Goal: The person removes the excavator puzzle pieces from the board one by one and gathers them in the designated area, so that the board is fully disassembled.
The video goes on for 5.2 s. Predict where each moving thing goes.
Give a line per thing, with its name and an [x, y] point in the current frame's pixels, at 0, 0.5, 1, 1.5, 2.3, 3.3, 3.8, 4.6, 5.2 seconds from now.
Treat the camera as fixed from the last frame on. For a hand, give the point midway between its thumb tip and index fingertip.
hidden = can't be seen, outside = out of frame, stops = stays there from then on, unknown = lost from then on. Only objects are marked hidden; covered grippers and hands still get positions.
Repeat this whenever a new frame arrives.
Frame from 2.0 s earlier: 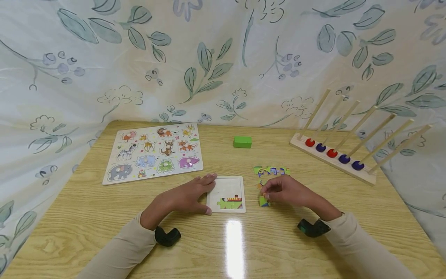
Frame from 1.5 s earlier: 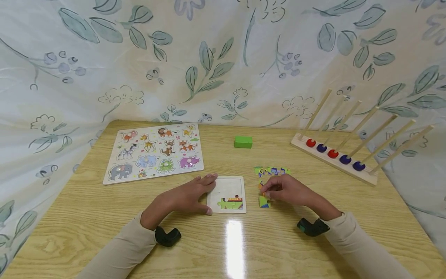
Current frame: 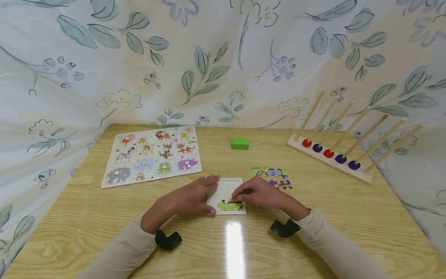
green puzzle piece with side tabs: [226, 205] [226, 205] [226, 205] [227, 205] [227, 205] [228, 204] [233, 203] [250, 201] [264, 201]
left hand: [218, 197] [225, 200] stops
right hand: [237, 198] [235, 201] [234, 200] [233, 200] [231, 197] [228, 202] [233, 199] [250, 198] [264, 198]

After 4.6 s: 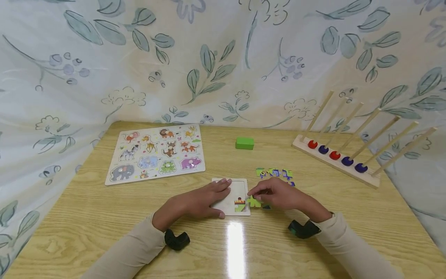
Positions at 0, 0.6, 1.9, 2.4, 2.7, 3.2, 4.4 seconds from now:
green puzzle piece with side tabs: [254, 202] [269, 202] [280, 204] stops
right hand: [254, 198] [269, 199] [281, 199] [282, 196] [273, 195] [258, 197] [245, 198]

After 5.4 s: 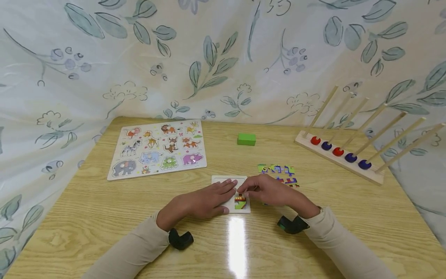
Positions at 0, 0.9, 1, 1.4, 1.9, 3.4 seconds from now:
green puzzle piece with red and orange track: [240, 202] [240, 206] [241, 205] [250, 204] [268, 197] [297, 198]
right hand: [243, 195] [240, 202] [241, 200] [250, 197] [269, 191] [297, 192]

